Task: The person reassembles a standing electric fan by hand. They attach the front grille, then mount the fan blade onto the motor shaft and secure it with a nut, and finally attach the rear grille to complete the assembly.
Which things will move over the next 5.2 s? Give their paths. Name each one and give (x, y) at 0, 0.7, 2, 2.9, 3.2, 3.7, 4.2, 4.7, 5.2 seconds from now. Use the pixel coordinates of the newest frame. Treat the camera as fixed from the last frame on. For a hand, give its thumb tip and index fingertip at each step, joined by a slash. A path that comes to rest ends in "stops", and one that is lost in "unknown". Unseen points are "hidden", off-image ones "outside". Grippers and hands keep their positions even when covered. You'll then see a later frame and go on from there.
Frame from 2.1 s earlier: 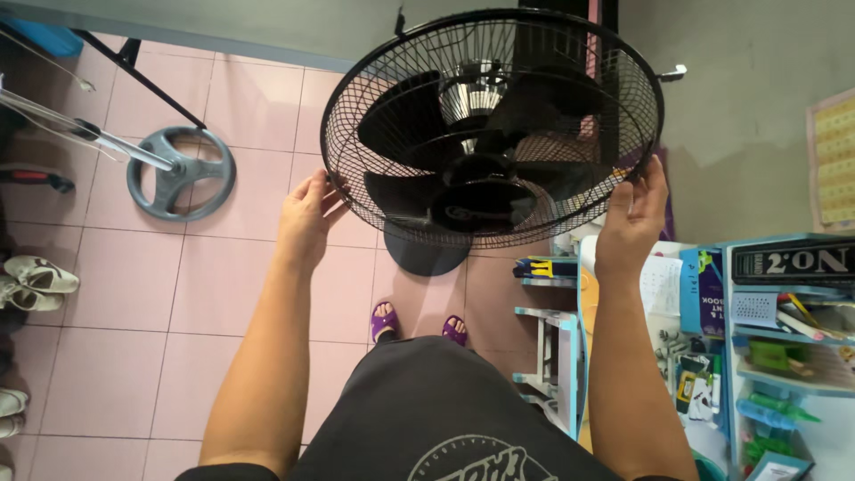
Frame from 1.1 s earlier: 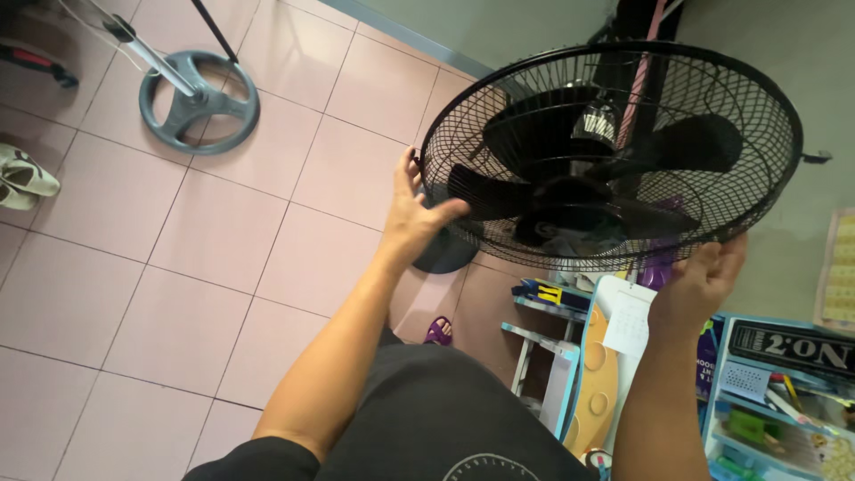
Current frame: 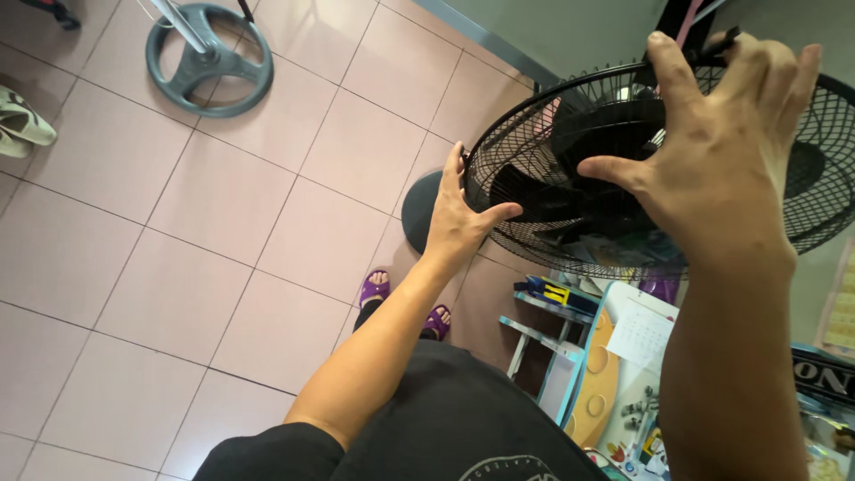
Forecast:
black standing fan with wire grille: (641, 174) (681, 190) (681, 190) (692, 218) (605, 156) (663, 189) (678, 198) (684, 204) (680, 194)
left hand: (518, 211)/(456, 144) (524, 221)/(463, 152) (517, 215)/(474, 151) (740, 287)/(840, 189) (805, 348)/outside (706, 284)/(740, 274) (713, 282)/(741, 275) (703, 282)/(733, 275) (716, 281)/(736, 276)
right hand: (580, 172)/(666, 59) (596, 167)/(681, 71) (599, 163)/(672, 82) (710, 324)/(712, 318) (649, 302)/(646, 287) (623, 269)/(625, 261) (633, 276)/(633, 266) (648, 280)/(646, 270) (630, 270)/(629, 261)

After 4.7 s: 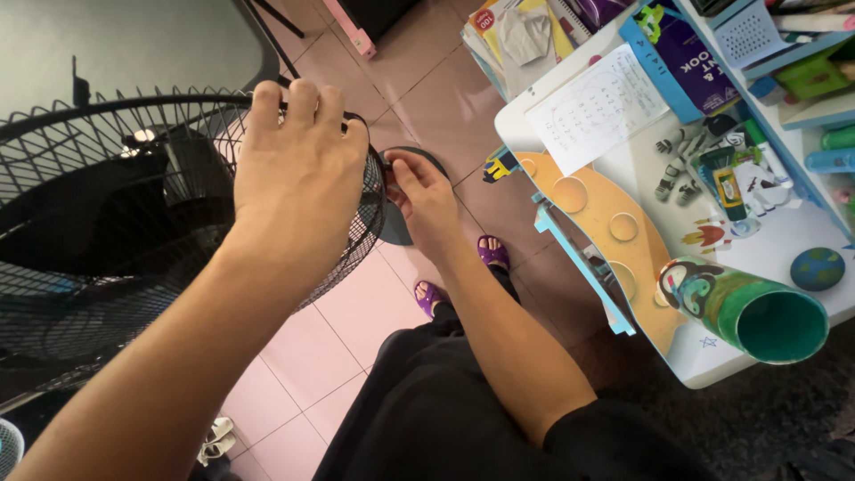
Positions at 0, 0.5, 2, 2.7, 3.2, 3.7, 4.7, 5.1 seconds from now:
black standing fan with wire grille: (160, 234) (159, 224) (146, 231) (148, 220) (147, 230) (141, 216) (142, 227) (144, 235)
left hand: (317, 194)/(333, 131) (320, 175)/(331, 130) (316, 182)/(333, 134) (335, 149)/(336, 140) (351, 148)/(346, 131) (355, 154)/(350, 120) (354, 146)/(346, 129) (349, 155)/(340, 136)
right hand: (400, 164)/(388, 158) (393, 168)/(383, 163) (399, 165)/(382, 170) (394, 161)/(382, 167) (397, 181)/(374, 182) (391, 194)/(365, 193) (392, 156)/(359, 179) (389, 160)/(360, 179)

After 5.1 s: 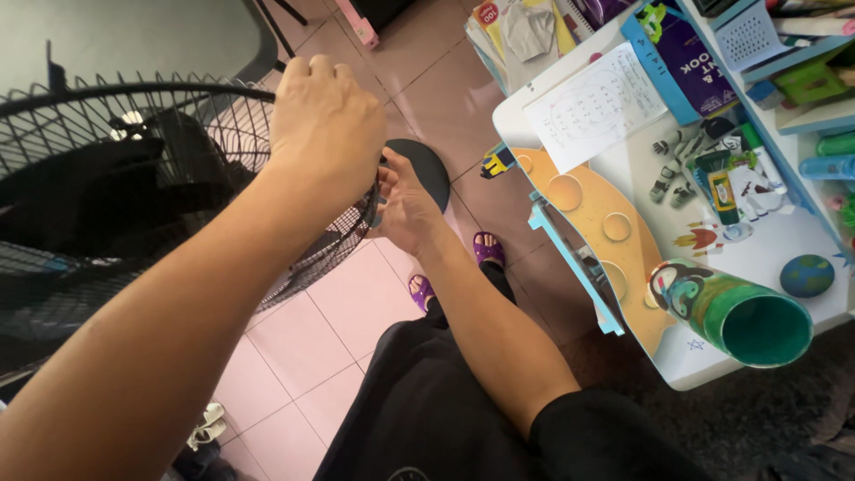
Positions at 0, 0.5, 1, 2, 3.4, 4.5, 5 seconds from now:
black standing fan with wire grille: (144, 216) (142, 215) (141, 210) (165, 202) (155, 226) (66, 254) (16, 316)
left hand: (350, 144)/(342, 124) (353, 148)/(344, 126) (351, 136)/(351, 117) (119, 330)/(20, 328) (140, 344)/outside (164, 222)/outside (17, 308)/outside
right hand: (390, 150)/(361, 170) (386, 152)/(375, 161) (388, 154)/(370, 159) (393, 172)/(394, 143) (336, 131)/(348, 82) (177, 193)/(106, 39) (121, 239)/outside

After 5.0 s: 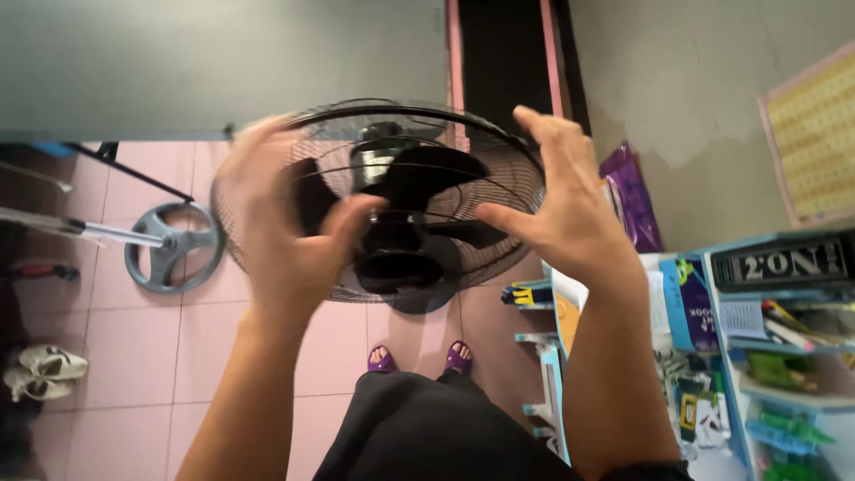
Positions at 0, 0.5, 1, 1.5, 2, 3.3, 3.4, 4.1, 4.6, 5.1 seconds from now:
black standing fan with wire grille: (387, 203) (363, 199) (359, 197) (360, 201) (357, 200) (358, 200) (360, 199) (387, 185) (375, 182) (388, 185)
left hand: (381, 197)/(291, 124) (309, 220)/(215, 149) (304, 212)/(221, 142) (300, 215)/(219, 139) (263, 161)/(238, 114) (312, 212)/(266, 116) (313, 208)/(262, 111) (207, 196)/(254, 182) (198, 203)/(219, 173) (230, 231)/(245, 205)
right hand: (471, 209)/(515, 112) (278, 194)/(225, 94) (280, 193)/(222, 104) (279, 193)/(227, 102) (327, 107)/(325, 88) (343, 100)/(346, 101) (345, 101)/(347, 101) (561, 184)/(523, 174) (565, 181)/(526, 155) (547, 211)/(520, 189)

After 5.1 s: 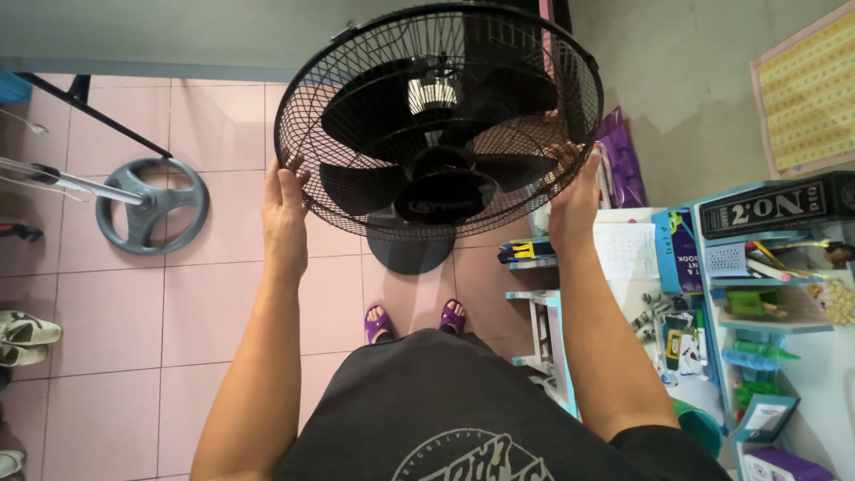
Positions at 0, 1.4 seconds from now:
left hand: (283, 173)/(286, 151) (252, 188)/(252, 168)
right hand: (597, 156)/(563, 139) (609, 174)/(610, 159)

